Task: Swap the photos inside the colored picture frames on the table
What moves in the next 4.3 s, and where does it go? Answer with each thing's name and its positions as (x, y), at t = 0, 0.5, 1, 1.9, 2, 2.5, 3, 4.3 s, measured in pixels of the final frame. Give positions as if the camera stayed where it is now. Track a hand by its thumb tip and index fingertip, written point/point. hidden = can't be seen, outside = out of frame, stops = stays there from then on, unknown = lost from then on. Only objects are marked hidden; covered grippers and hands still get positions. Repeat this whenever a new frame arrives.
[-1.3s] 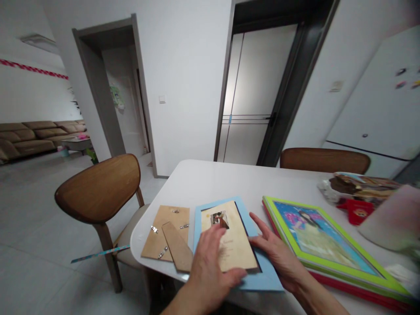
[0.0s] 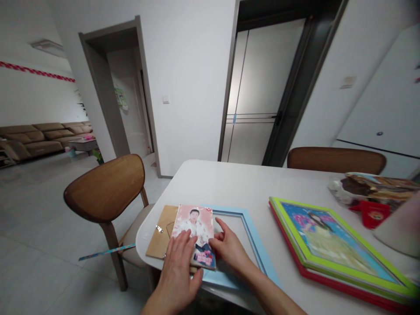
light blue picture frame: (230, 246) (230, 246) (230, 246) (230, 246) (230, 246) (230, 246) (230, 246) (235, 239)
brown backing board with stand: (168, 232) (168, 232) (168, 232) (174, 232) (172, 237) (231, 242) (231, 237) (235, 237)
pink portrait photo with cream back: (195, 235) (218, 228) (234, 241) (233, 243) (233, 243) hidden hidden hidden
left hand: (195, 267)/(198, 237) (202, 236)/(201, 221) (220, 274)/(222, 249) (157, 268)/(163, 244) (160, 265)/(164, 244) (227, 279)/(226, 253) (223, 263)/(229, 262) (227, 291)/(224, 275)
right hand: (211, 237)/(215, 218) (232, 228)/(233, 216) (247, 230)/(243, 217) (179, 267)/(178, 241) (184, 263)/(178, 235) (258, 273)/(248, 252) (258, 270)/(247, 251) (242, 280)/(228, 272)

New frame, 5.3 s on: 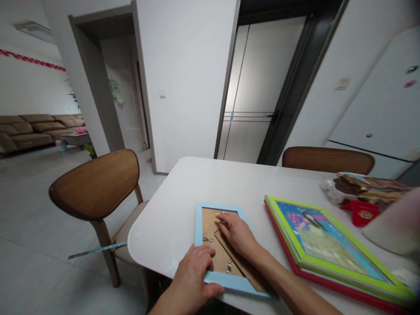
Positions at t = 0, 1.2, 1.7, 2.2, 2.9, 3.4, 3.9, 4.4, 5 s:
light blue picture frame: (226, 244) (223, 243) (225, 247) (294, 221) (354, 234) (296, 215) (216, 180) (233, 181) (233, 181)
brown backing board with stand: (225, 242) (223, 242) (224, 244) (260, 216) hidden hidden hidden hidden hidden
pink portrait photo with cream back: hidden hidden hidden hidden (340, 230) (291, 213) (215, 180) (217, 180) (221, 179)
lime green picture frame: (320, 238) (320, 238) (320, 238) (320, 238) (320, 238) (287, 245) (214, 201) (216, 186) (216, 186)
red picture frame: (324, 280) (324, 280) (324, 280) (324, 280) (324, 280) (288, 255) (216, 206) stops
left hand: (219, 295)/(215, 275) (218, 297)/(215, 274) (226, 311)/(220, 277) (288, 265)/(257, 242) (318, 264)/(306, 249) (274, 245)/(266, 217) unknown
right hand: (221, 224)/(214, 220) (221, 211)/(219, 215) (242, 223)/(241, 214) (271, 240)/(259, 222) (372, 239)/(360, 221) (323, 230)/(307, 227) (235, 184)/(234, 182) (241, 178)/(250, 145) (247, 173)/(242, 202)

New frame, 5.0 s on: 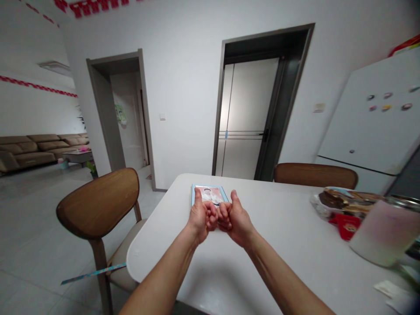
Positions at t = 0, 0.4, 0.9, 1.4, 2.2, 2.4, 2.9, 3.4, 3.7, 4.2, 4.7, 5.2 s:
light blue picture frame: (210, 197) (209, 199) (223, 231) (219, 270) (221, 271) (219, 269) stops
pink portrait photo with cream back: (211, 196) (209, 198) (227, 233) hidden hidden hidden hidden hidden hidden hidden hidden hidden
left hand: (195, 188)/(211, 212) (196, 207)/(207, 219) (221, 246)/(217, 230) outside/(262, 303) (200, 267)/(195, 243) (198, 267)/(196, 244) (195, 267)/(195, 245) (195, 268)/(194, 244) (195, 268)/(194, 244) (195, 271)/(194, 246) (194, 274)/(193, 245) (193, 267)/(193, 241)
right hand: (231, 191)/(228, 216) (208, 209)/(208, 209) (232, 239)/(231, 219) (244, 269)/(242, 244) (241, 260)/(235, 254) (238, 256)/(233, 251) (219, 240)/(214, 237) (202, 265)/(198, 262) (202, 267)/(196, 266) (202, 267)/(200, 267) (214, 237)/(211, 238) (221, 282)/(211, 274)

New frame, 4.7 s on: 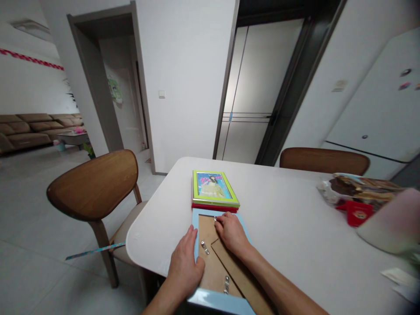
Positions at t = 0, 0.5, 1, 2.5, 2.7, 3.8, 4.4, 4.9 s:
light blue picture frame: (222, 257) (225, 256) (226, 257) (248, 265) (252, 264) (245, 261) stops
brown backing board with stand: (221, 254) (224, 251) (223, 251) (165, 240) stops
pink portrait photo with cream back: hidden hidden hidden (252, 264) (253, 256) (203, 252) (236, 246) (251, 256)
left hand: (196, 259)/(196, 230) (195, 252)/(195, 226) (196, 253)/(195, 227) (263, 299)/(252, 251) (229, 263)/(235, 238) (196, 288)/(204, 256) (210, 250)/(211, 237) (227, 294)/(228, 265)
right hand: (217, 222)/(214, 222) (226, 268)/(215, 260) (226, 265)/(221, 244) (263, 241)/(263, 221) (263, 240)/(265, 221) (248, 245)/(244, 232) (245, 233)/(237, 221) (255, 235)/(250, 221)

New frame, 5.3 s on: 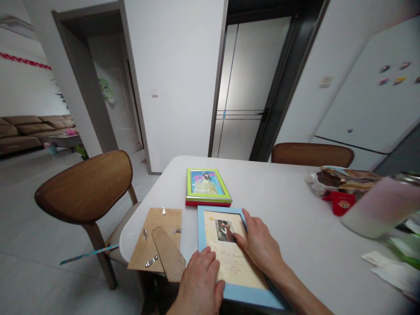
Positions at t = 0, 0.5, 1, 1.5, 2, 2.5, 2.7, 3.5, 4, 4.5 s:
brown backing board with stand: (158, 238) (160, 240) (204, 247) (229, 245) stops
left hand: (220, 283)/(224, 263) (142, 272)/(148, 243) (186, 278)/(191, 252) (217, 275)/(223, 265) (230, 311)/(226, 281) (229, 307)/(225, 284) (228, 306)/(224, 285) (226, 310)/(223, 285) (228, 309)/(224, 279) (229, 308)/(224, 285)
right hand: (239, 229)/(243, 212) (190, 255)/(189, 234) (228, 280)/(216, 250) (257, 284)/(245, 260) (255, 247)/(247, 241) (251, 242)/(245, 243) (253, 243)/(246, 244) (222, 214)/(221, 219) (222, 214)/(222, 216) (211, 242)/(209, 249)

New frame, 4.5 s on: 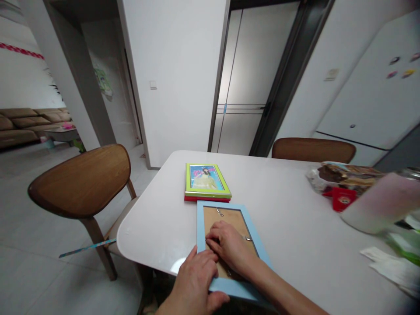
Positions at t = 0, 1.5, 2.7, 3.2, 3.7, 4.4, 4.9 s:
light blue picture frame: (231, 246) (230, 246) (286, 244) (266, 243) (298, 221) (290, 221) (290, 221)
brown backing board with stand: (230, 242) (229, 244) (281, 242) hidden hidden hidden hidden
pink portrait photo with cream back: hidden hidden hidden (269, 243) (297, 219) (289, 219) (289, 219)
lime green picture frame: (205, 179) (205, 179) (205, 179) (205, 179) (205, 179) (204, 178) (214, 219)
left hand: (226, 303)/(221, 280) (224, 306)/(223, 279) (282, 310)/(269, 258) (250, 241)/(226, 217) (286, 243)/(268, 213) (197, 196)/(196, 194) (204, 223)/(201, 213)
right hand: (209, 237)/(207, 245) (219, 208)/(219, 211) (319, 236)/(279, 227) (284, 264)/(279, 239) (328, 232)/(319, 215) (213, 200)/(210, 185) (227, 213)/(225, 195)

